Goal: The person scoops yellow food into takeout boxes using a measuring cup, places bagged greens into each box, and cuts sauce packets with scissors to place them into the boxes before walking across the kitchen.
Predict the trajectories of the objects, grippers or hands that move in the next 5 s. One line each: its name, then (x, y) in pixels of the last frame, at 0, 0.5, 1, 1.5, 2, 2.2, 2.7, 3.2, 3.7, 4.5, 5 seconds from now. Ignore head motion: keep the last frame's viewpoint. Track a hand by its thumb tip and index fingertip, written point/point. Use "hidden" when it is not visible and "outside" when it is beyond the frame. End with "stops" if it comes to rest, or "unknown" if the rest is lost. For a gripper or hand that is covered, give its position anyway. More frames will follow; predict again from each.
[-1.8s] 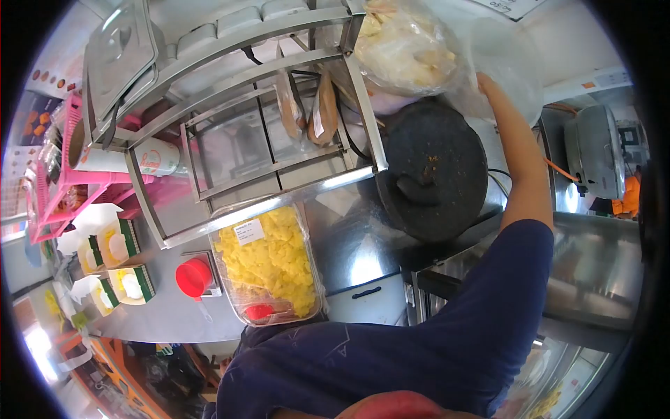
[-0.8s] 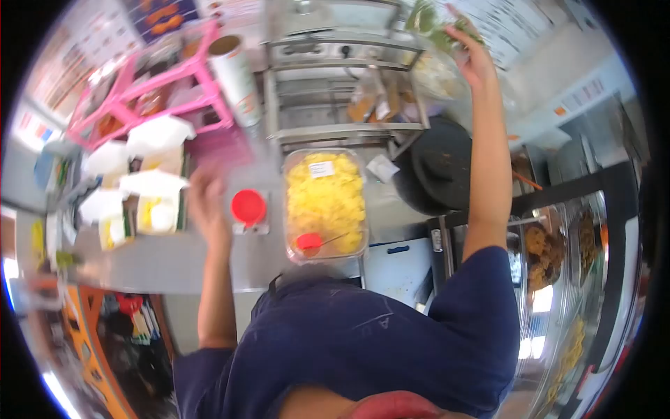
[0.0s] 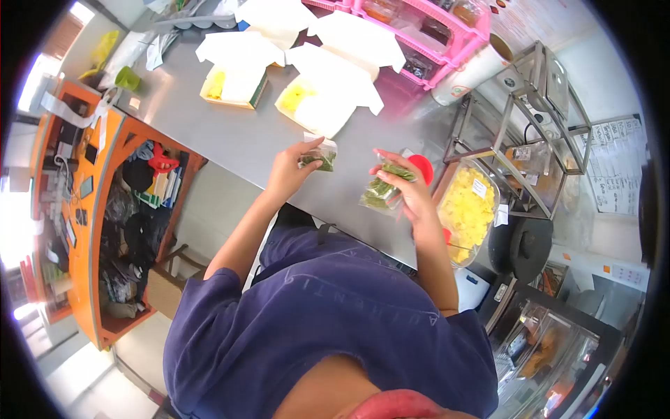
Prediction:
small bag of greens: (319, 157) (327, 96) (332, 104) (328, 109) (320, 103) stops
small bag of greens: hidden hidden hidden hidden (327, 93) (327, 93) (282, 62) (239, 71) stops
small bag of greens: hidden hidden hidden hidden hidden hidden hidden hidden hidden (293, 106) (248, 8)
small bag of greens: (385, 186) (323, 150) (322, 155) (322, 147) (316, 143) (334, 151) (336, 158) (324, 148) (328, 150) (313, 114) (353, 66)
left hand: (319, 161)/(325, 139) (319, 91)/(323, 91) (323, 101)/(327, 98) (323, 111)/(326, 103) (303, 106)/(307, 104) (320, 104)/(323, 91) (276, 59)/(279, 50) (241, 65)/(242, 63) (237, 76)/(244, 72) (278, 96)/(286, 87) outside/(253, 1)
right hand: (382, 175)/(377, 154) (323, 135)/(331, 123) (324, 140)/(333, 132) (322, 135)/(338, 132) (327, 129)/(333, 128) (345, 138)/(349, 138) (349, 145)/(352, 144) (336, 133)/(337, 133) (339, 137)/(341, 135) (314, 100)/(313, 105) (359, 66)/(353, 65)

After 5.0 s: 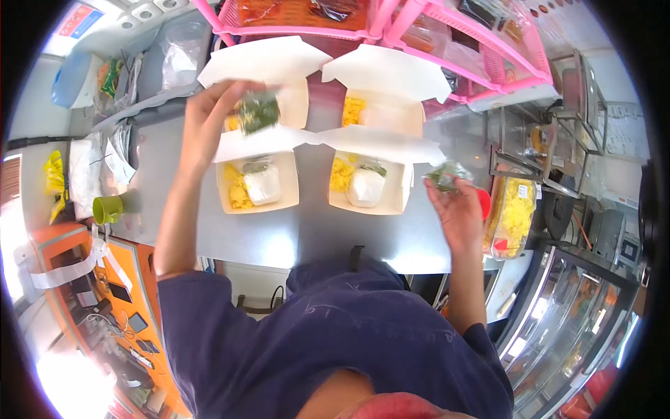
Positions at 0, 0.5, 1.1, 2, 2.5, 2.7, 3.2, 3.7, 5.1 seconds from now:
small bag of greens: (258, 111) (271, 87) (273, 92) (267, 94) stops
small bag of greens: (448, 175) (408, 95) (372, 105) (377, 102) stops
left hand: (241, 86)/(255, 91) (266, 84)/(267, 81) (267, 92)/(270, 87) (258, 32)/(253, 39) (246, 2)/outside (251, 4)/outside outside outside (297, 78)/(310, 71)
right hand: (461, 182)/(447, 171) (408, 95)/(408, 88) (385, 104)/(376, 100) (417, 102)/(416, 90) (430, 194)/(423, 186) (438, 212)/(433, 206) (436, 212)/(430, 204) (435, 212)/(429, 206) (435, 220)/(452, 178)

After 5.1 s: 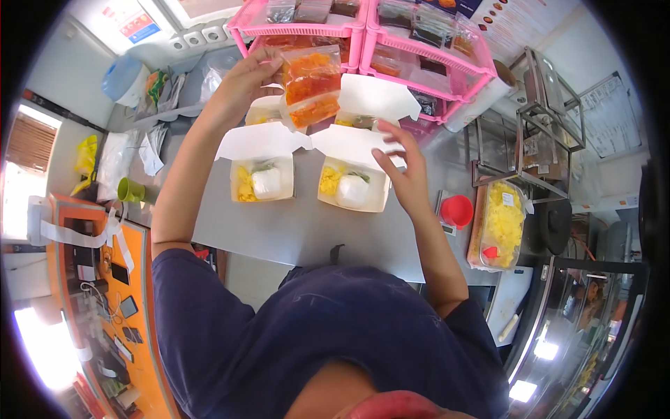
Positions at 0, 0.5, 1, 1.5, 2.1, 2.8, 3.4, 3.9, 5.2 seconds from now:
orange sauce packet: (313, 108) (290, 219) (173, 181) (187, 178) (187, 178) (161, 185) (146, 171) (146, 164) (155, 171)
orange sauce packet: (311, 73) (273, 201) (152, 191) (174, 196) (186, 198) (159, 201) (142, 191) (138, 189) (143, 200)
black-handled scissors: hidden hidden hidden hidden hidden hidden (197, 53) (174, 178) (153, 192)
left hand: (278, 59)/(286, 61) (239, 203)/(243, 197) (147, 192)/(147, 189) (165, 200)/(162, 195) (177, 196)/(176, 195) (153, 196)/(159, 193) (137, 185)/(142, 178) (131, 181)/(139, 168) (135, 190)/(144, 171)
right hand: (373, 154)/(382, 125) (308, 210)/(303, 203) (201, 196)/(202, 196) (193, 87)/(196, 81) (251, 45)/(256, 43) (244, 46)/(242, 44) (194, 45)/(207, 48) (168, 176)/(183, 199) (148, 196)/(168, 206)

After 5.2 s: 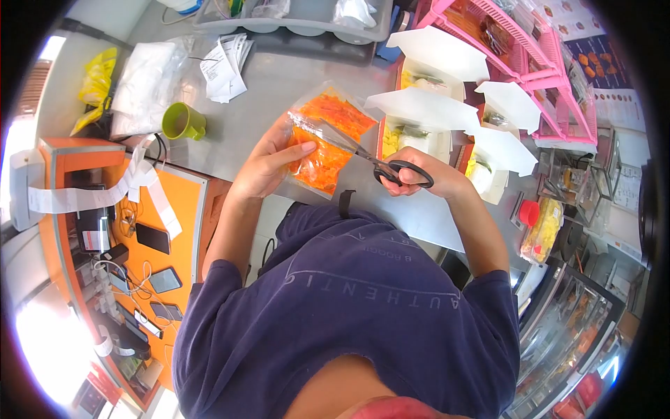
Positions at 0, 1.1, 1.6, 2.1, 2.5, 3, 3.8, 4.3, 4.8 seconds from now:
orange sauce packet: (337, 113) (338, 115) (344, 119) (340, 121) (338, 123) (337, 124) (337, 126) (332, 122) (304, 112)
orange sauce packet: (317, 161) (321, 165) (328, 168) (324, 171) (324, 173) (323, 174) (318, 174) (316, 173) (298, 158)
black-handled scissors: (377, 162) (368, 156) (365, 153) (360, 151) (354, 150) (349, 150) (341, 146) (343, 146) (383, 103)
left hand: (312, 144)/(315, 107) (319, 147)/(319, 111) (329, 151)/(330, 117) (324, 154)/(324, 127) (324, 156)/(323, 131) (324, 156)/(322, 134) (327, 155)/(326, 130) (327, 162)/(334, 140) (302, 150)/(310, 116)
right hand: (396, 176)/(404, 192) (382, 160)/(391, 178) (384, 160)/(390, 176) (376, 159)/(383, 170) (371, 158)/(372, 169) (367, 161)/(366, 170) (372, 153)/(358, 162) (368, 150)/(358, 166) (399, 126)/(408, 122)

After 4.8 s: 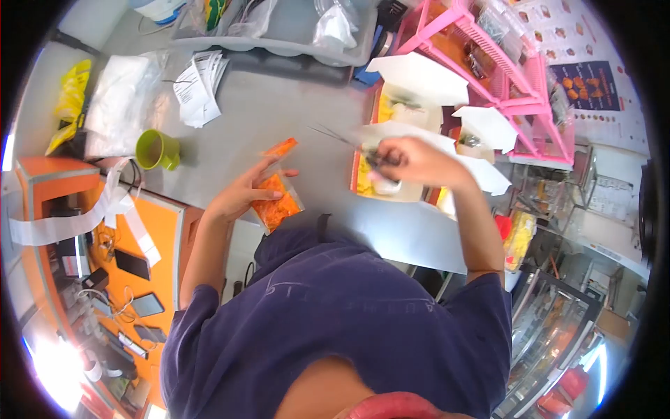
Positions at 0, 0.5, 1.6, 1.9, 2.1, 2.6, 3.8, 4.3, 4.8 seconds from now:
orange sauce packet: (281, 148) (287, 112) (388, 74) (420, 92) (411, 103) stops
orange sauce packet: (276, 202) (284, 175) (320, 185) (306, 163) (308, 146) (374, 156) (390, 153) stops
left hand: (280, 196)/(288, 155) (282, 153)/(284, 109) (341, 176)/(358, 125) (316, 123)/(326, 113) (307, 106)/(319, 104) (372, 128)/(379, 125) (327, 136)/(324, 123) (305, 102)/(300, 92) (288, 85)/(286, 76)
right hand: (378, 176)/(386, 169) outside (417, 67)/(417, 60) (432, 79)/(433, 80) (420, 88)/(423, 87) (413, 151)/(415, 146) (492, 130)/(492, 132) (446, 27)/(450, 20) (450, 29)/(457, 28)

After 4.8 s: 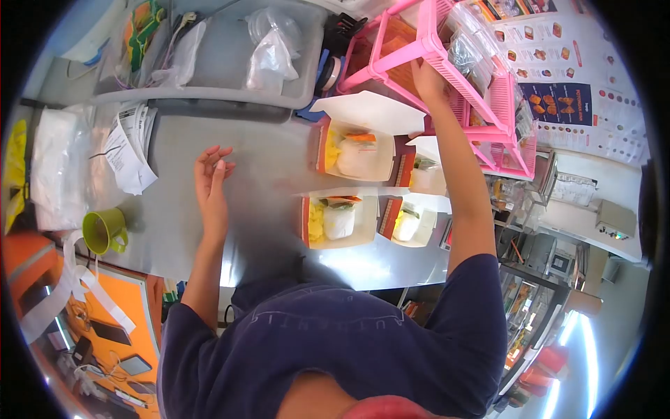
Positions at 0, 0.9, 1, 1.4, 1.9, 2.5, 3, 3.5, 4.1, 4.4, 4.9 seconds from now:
black-handled scissors: hidden hidden hidden hidden hidden hidden (354, 259) (335, 317) (350, 318) (351, 317) (345, 314)
joined pair of orange sauce packets: hidden (399, 216) (347, 264) (234, 259) (202, 201) (191, 195) (211, 265) (281, 322) (304, 325) (305, 323) (304, 317)
left hand: (220, 162)/(217, 146) (337, 221)/(380, 225) (304, 229)/(347, 215) (237, 280)/(223, 232) (209, 213)/(198, 185) (194, 211)/(187, 180) (220, 298)/(199, 235) (282, 350)/(275, 290) (306, 357)/(299, 297) (309, 353)/(304, 299) (309, 346)/(306, 298)
right hand: (411, 53)/(418, 51) (444, 209)/(448, 207) (390, 263)/(392, 265) (282, 294)/(276, 297) (345, 21)/(346, 22) (352, 15)/(353, 13) (346, 290)/(353, 259) (352, 339)/(362, 316) (370, 338)/(370, 316) (373, 336)/(369, 313) (366, 333)/(357, 311)

